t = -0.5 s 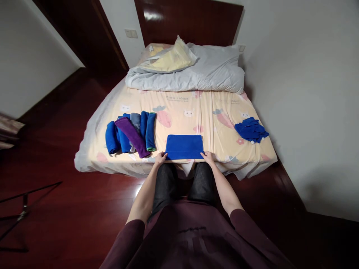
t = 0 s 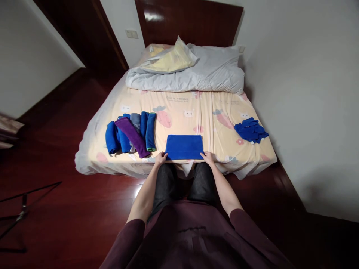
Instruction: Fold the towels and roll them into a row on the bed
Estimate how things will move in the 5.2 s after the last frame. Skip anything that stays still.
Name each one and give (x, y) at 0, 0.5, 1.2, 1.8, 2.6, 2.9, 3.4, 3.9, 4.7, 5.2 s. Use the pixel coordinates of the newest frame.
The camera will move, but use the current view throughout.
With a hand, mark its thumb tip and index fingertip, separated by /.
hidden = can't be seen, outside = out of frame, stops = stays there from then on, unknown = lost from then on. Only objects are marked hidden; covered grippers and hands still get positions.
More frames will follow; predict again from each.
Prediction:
left hand: (167, 154)/(166, 155) (167, 154)/(166, 152) (171, 160)/(174, 151) (171, 158)/(175, 153) (168, 155)/(168, 152) unknown
right hand: (199, 152)/(204, 156) (201, 154)/(201, 153) (199, 157)/(197, 152) (200, 157)/(196, 154) (201, 155)/(199, 152) (201, 154)/(202, 155) (201, 152)/(202, 154) (200, 151)/(202, 153) (202, 154)/(199, 150) (200, 158)/(198, 151)

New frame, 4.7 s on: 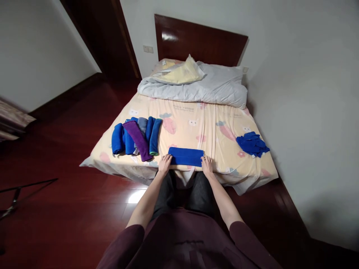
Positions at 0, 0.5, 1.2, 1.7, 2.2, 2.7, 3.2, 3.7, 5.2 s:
left hand: (170, 161)/(174, 156) (169, 164)/(172, 155) (167, 167)/(172, 161) (165, 167)/(172, 161) (169, 160)/(169, 159) (167, 158)/(166, 158) (166, 157)/(166, 158) (167, 158)/(165, 158) (173, 153)/(171, 159)
right hand: (203, 163)/(200, 158) (201, 167)/(199, 159) (204, 168)/(200, 164) (205, 170)/(199, 164) (202, 164)/(201, 161) (202, 160)/(202, 161) (202, 160)/(202, 161) (200, 159)/(202, 163) (202, 162)/(204, 165)

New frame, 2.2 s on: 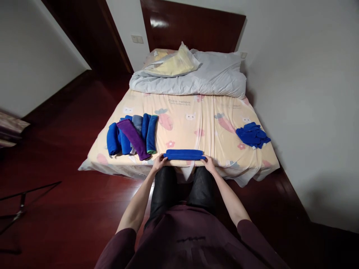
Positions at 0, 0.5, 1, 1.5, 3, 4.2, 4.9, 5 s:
blue towel: (185, 155) (184, 156) (184, 156) (184, 155) (185, 155) (182, 142) (157, 134) (157, 133)
left hand: (168, 157)/(167, 156) (165, 155)/(165, 155) (165, 154)/(165, 155) (166, 155)/(164, 155) (171, 150)/(169, 157) (188, 159)/(182, 148) (166, 149)/(161, 144) (166, 148)/(160, 143)
right hand: (202, 159)/(201, 156) (202, 155)/(201, 156) (202, 155)/(201, 156) (200, 154)/(202, 158) (202, 157)/(204, 160) (176, 141)/(183, 137) (147, 131)/(155, 130) (148, 130)/(155, 130)

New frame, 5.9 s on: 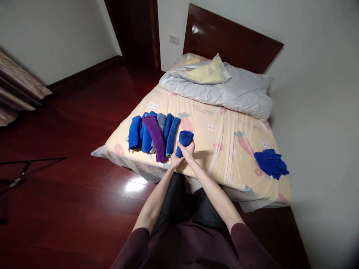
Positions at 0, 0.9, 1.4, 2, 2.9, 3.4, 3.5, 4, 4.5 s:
blue towel: (184, 142) (183, 143) (180, 137) (178, 135) (175, 138) stops
blue towel: (270, 164) (270, 164) (270, 164) (270, 164) (272, 161) (259, 169) (252, 173) (225, 185) (226, 186)
left hand: (187, 156)/(182, 150) (185, 157)/(172, 144) (185, 155)/(185, 147) (187, 147)/(187, 139) (187, 162)/(196, 152) (202, 208)/(208, 206) (210, 201)/(212, 199) (207, 200)/(203, 196) (205, 214)/(210, 206)
right hand: (178, 141)/(185, 138) (179, 143)/(195, 136) (179, 157)/(191, 146) (240, 182)/(240, 180) (269, 166)/(267, 162) (242, 182)/(238, 179) (236, 188)/(232, 186) (208, 212)/(207, 213) (211, 213)/(209, 216)

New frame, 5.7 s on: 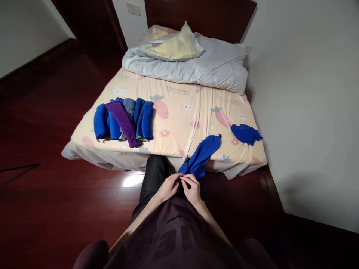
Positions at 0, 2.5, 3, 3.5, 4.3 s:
blue towel: (200, 158) (120, 185) (117, 176) (160, 160) (188, 163)
right hand: (184, 181)/(179, 179) (193, 198)/(193, 197) (215, 172)/(212, 172) (247, 164)/(245, 164) (259, 156)/(256, 156)

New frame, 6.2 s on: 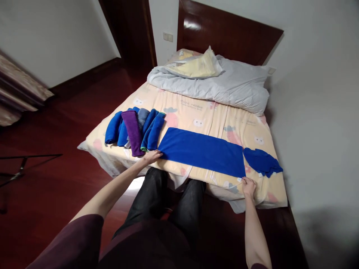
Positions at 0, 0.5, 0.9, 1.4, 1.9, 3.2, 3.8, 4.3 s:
left hand: (158, 157)/(162, 157) (183, 156)/(187, 149) (185, 157)/(188, 150) (186, 158)/(188, 150) (180, 154)/(181, 146) (173, 137)/(172, 130) stops
right hand: (244, 180)/(242, 179) (219, 166)/(216, 161) (199, 158)/(200, 151) (237, 168)/(242, 165) (236, 169)/(241, 164) (236, 169)/(241, 164) (238, 151)/(238, 147) (241, 152)/(240, 147)

